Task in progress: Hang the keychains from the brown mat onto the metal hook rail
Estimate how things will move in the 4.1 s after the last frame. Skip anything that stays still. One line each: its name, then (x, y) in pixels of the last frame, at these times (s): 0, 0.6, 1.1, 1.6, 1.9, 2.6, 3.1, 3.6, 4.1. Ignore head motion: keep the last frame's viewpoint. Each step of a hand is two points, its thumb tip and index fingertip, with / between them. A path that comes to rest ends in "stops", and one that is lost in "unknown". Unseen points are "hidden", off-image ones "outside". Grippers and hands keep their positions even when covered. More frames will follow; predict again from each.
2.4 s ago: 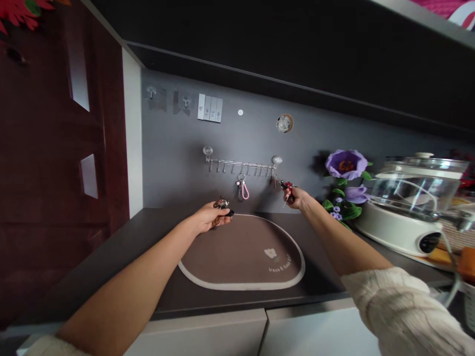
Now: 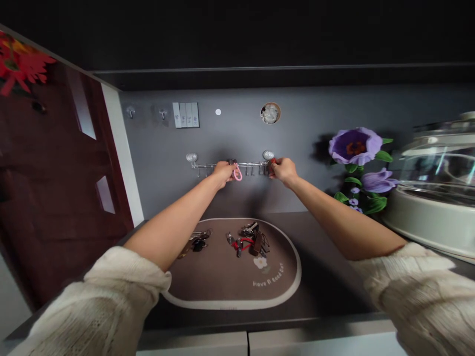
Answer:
keychain with brown wooden pendant: (183, 252) (183, 252) (183, 252) (183, 252) (183, 252) (183, 252) (182, 247) (196, 236) (191, 219)
pink loop keychain: (237, 173) (218, 248) (228, 247) stops
keychain with red tag: (272, 167) (279, 237) (275, 247) stops
left hand: (237, 165)/(238, 167) (228, 240)/(223, 245) (218, 211)/(205, 216) (174, 199)/(172, 226) (176, 193)/(173, 215) (200, 222)/(202, 222) (201, 223)/(205, 223) (198, 214)/(202, 217) (197, 207)/(198, 211)
right hand: (271, 166)/(270, 168) (271, 239)/(276, 243) (238, 228)/(242, 229) (247, 194)/(246, 221) (234, 189)/(230, 214) (209, 225)/(214, 226) (209, 227)/(209, 229) (206, 212)/(204, 214) (202, 204)/(202, 206)

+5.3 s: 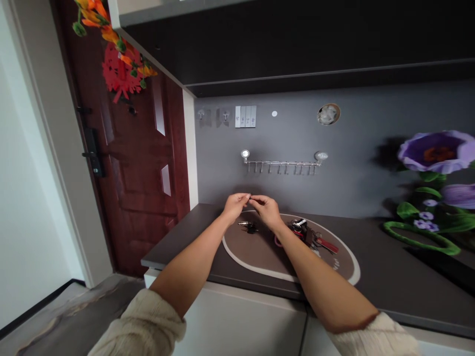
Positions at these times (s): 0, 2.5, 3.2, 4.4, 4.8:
keychain with brown wooden pendant: (249, 201) (240, 188) stops
ring of silver keys: (243, 223) (243, 223) (243, 223) (245, 215) (251, 212)
left hand: (251, 196)/(253, 196) (233, 196)/(235, 200) (253, 216)/(251, 218) (251, 209)/(249, 208) (249, 204)/(249, 203)
right hand: (250, 200)/(249, 198) (250, 176)/(250, 178) (259, 211)/(257, 209) (258, 220)/(256, 218) (255, 209)/(254, 209)

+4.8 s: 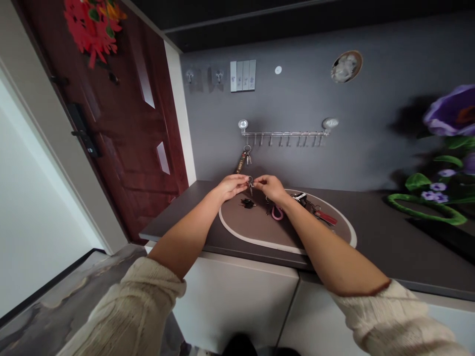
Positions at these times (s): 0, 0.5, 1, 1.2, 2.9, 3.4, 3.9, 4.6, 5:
ring of silver keys: (250, 187) (251, 185) (253, 184) (254, 181) hidden (253, 156) stops
black-headed key: (246, 202) (246, 202) (246, 202) (246, 202) (246, 202) (246, 202) (246, 202) (248, 195) (247, 186)
left hand: (248, 179)/(248, 177) (248, 179)/(248, 176) (252, 179)/(252, 177) (251, 178)/(251, 176) (247, 186)/(246, 188) (247, 190)/(247, 190) (246, 204)/(250, 197) (248, 192)/(248, 192) (246, 182)/(244, 185)
right hand: (254, 184)/(253, 184) (252, 181)/(252, 182) (255, 176)/(256, 178) (257, 174)/(258, 177) unknown

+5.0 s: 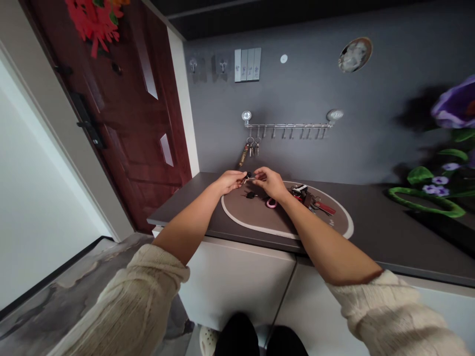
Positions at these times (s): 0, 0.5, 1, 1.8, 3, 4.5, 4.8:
black-headed key: (249, 177) (250, 178) (250, 177) (258, 174) (265, 141) (264, 146) (264, 146)
left hand: (248, 174)/(247, 177) (249, 175)/(249, 175) (248, 174)/(250, 175) (256, 178)/(255, 179) (254, 178)/(254, 180) (252, 199)/(255, 194) (254, 195)/(254, 191)
right hand: (254, 181)/(253, 174) (255, 178)/(254, 175) (256, 175)/(254, 175) (261, 169)/(259, 169) (270, 135)/(268, 135) (265, 171)/(263, 171) (263, 179)/(261, 179)

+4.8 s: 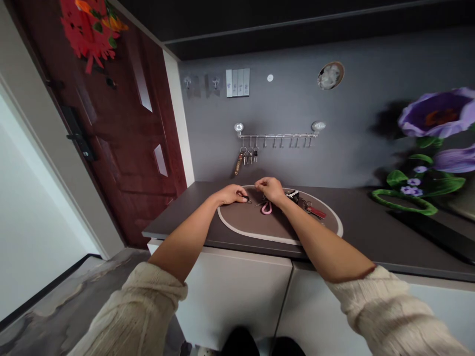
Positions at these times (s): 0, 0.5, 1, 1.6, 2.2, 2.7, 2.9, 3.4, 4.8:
black-headed key: (247, 199) (251, 177) (256, 176) (255, 176) (259, 179) (257, 179) (258, 178) (263, 167) (266, 157)
left hand: (249, 202)/(249, 199) (253, 178)/(250, 177) (257, 177)/(255, 174) (257, 179)/(256, 176) (258, 179)/(257, 177) (256, 175)/(257, 175) (257, 175)/(258, 175) (255, 176)/(256, 177) (257, 182)/(258, 184)
right hand: (257, 186)/(255, 187) (257, 180)/(255, 186) (260, 176)/(257, 180) (261, 176)/(259, 177) (261, 175)/(261, 176) (259, 175)/(259, 177) (259, 175)/(259, 177) (265, 160)/(266, 163) (269, 153)/(269, 154)

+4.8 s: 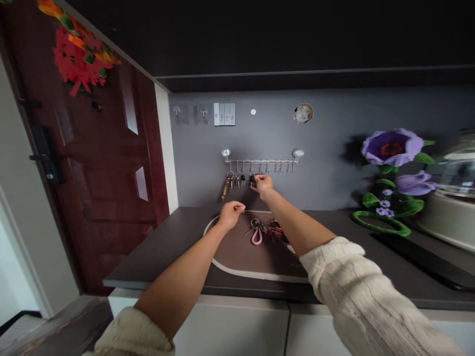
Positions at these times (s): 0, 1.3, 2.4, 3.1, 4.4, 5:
pink loop keychain: (256, 235) (256, 235) (256, 224) (251, 220) (259, 192) (256, 182)
left hand: (244, 207)/(246, 209) (254, 221)/(252, 222) (250, 202)/(250, 203) (251, 196)/(251, 197) (251, 206)/(251, 211) (252, 214)/(252, 220)
right hand: (255, 177)/(255, 178) (263, 211)/(259, 207) (258, 212)/(254, 209) (256, 202)/(254, 202) (268, 180)/(267, 181) (264, 173)/(265, 174)

